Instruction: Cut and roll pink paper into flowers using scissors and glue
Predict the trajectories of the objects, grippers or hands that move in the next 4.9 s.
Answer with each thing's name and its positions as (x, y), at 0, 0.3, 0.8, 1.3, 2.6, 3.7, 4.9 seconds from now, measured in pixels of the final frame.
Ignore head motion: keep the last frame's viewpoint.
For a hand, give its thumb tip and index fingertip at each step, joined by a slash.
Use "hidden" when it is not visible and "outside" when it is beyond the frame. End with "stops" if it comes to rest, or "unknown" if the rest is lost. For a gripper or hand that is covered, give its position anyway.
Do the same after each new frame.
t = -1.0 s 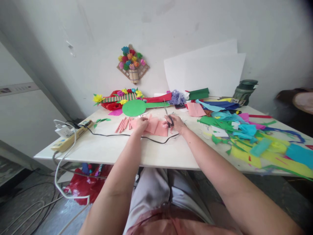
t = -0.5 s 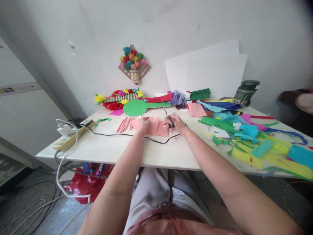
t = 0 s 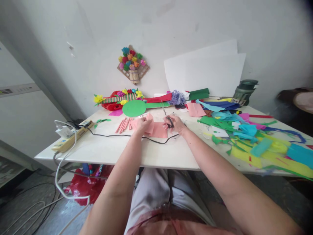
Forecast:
black-handled scissors: (168, 119) (168, 119) (167, 120) (167, 121) (171, 126) (165, 125) (165, 125)
left hand: (152, 120)/(150, 122) (149, 118)/(148, 117) (149, 116)/(147, 116) (149, 115)/(148, 115) (146, 115)/(145, 114) stops
right hand: (163, 119)/(163, 119) (163, 119)/(164, 119) (163, 120)/(165, 123) (163, 120)/(164, 123) (171, 126)/(170, 131) (161, 123)/(162, 128) (161, 125)/(163, 127)

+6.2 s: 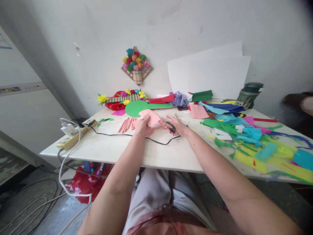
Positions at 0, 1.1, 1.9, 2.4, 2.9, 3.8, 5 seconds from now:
right hand: (163, 122)/(166, 116) (162, 122)/(164, 127) (162, 123)/(161, 121) (163, 122)/(163, 125) (162, 123)/(161, 120) stops

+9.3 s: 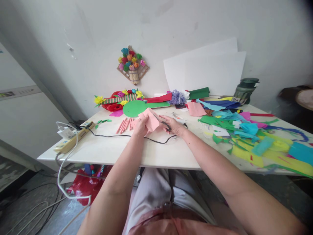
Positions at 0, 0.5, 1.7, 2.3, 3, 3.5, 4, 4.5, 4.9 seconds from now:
right hand: (159, 124)/(158, 116) (159, 123)/(159, 120) (159, 124)/(161, 125) stops

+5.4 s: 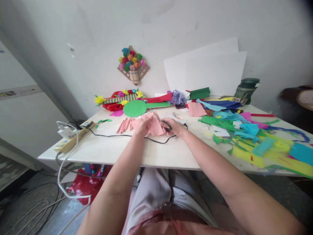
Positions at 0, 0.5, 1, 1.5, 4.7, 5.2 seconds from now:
black-handled scissors: (162, 122) (162, 122) (163, 121) (160, 118) (194, 121) (194, 121)
pink crepe paper sheet: (155, 126) (155, 126) (153, 125) (138, 122) hidden hidden
white hot glue gun: (179, 120) (179, 120) (179, 120) hidden (164, 119) (165, 120)
left hand: (153, 116)/(153, 117) (153, 117)/(152, 117) (150, 115)/(151, 115) (137, 110)/(139, 115) unknown
right hand: (158, 125)/(162, 127) (158, 124)/(162, 126) (160, 123)/(160, 124) (161, 123)/(162, 119) (169, 123)/(169, 122) (183, 118)/(182, 119)

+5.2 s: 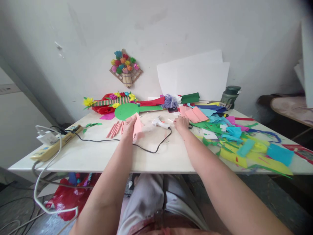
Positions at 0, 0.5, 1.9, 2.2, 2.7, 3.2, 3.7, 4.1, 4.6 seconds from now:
pink crepe paper sheet: hidden hidden (147, 132) (146, 133) (148, 134) (151, 134) stops
thin white stick: (171, 120) (167, 117) (151, 115) (148, 119) (146, 123) (147, 123) (149, 122) stops
right hand: (175, 122)/(175, 123) (171, 119)/(170, 118) (153, 118)/(155, 116) (150, 116)/(152, 118) (151, 120)/(152, 122) (152, 120)/(153, 122) (152, 119)/(154, 121) (155, 116)/(154, 119) (151, 121)/(153, 122)

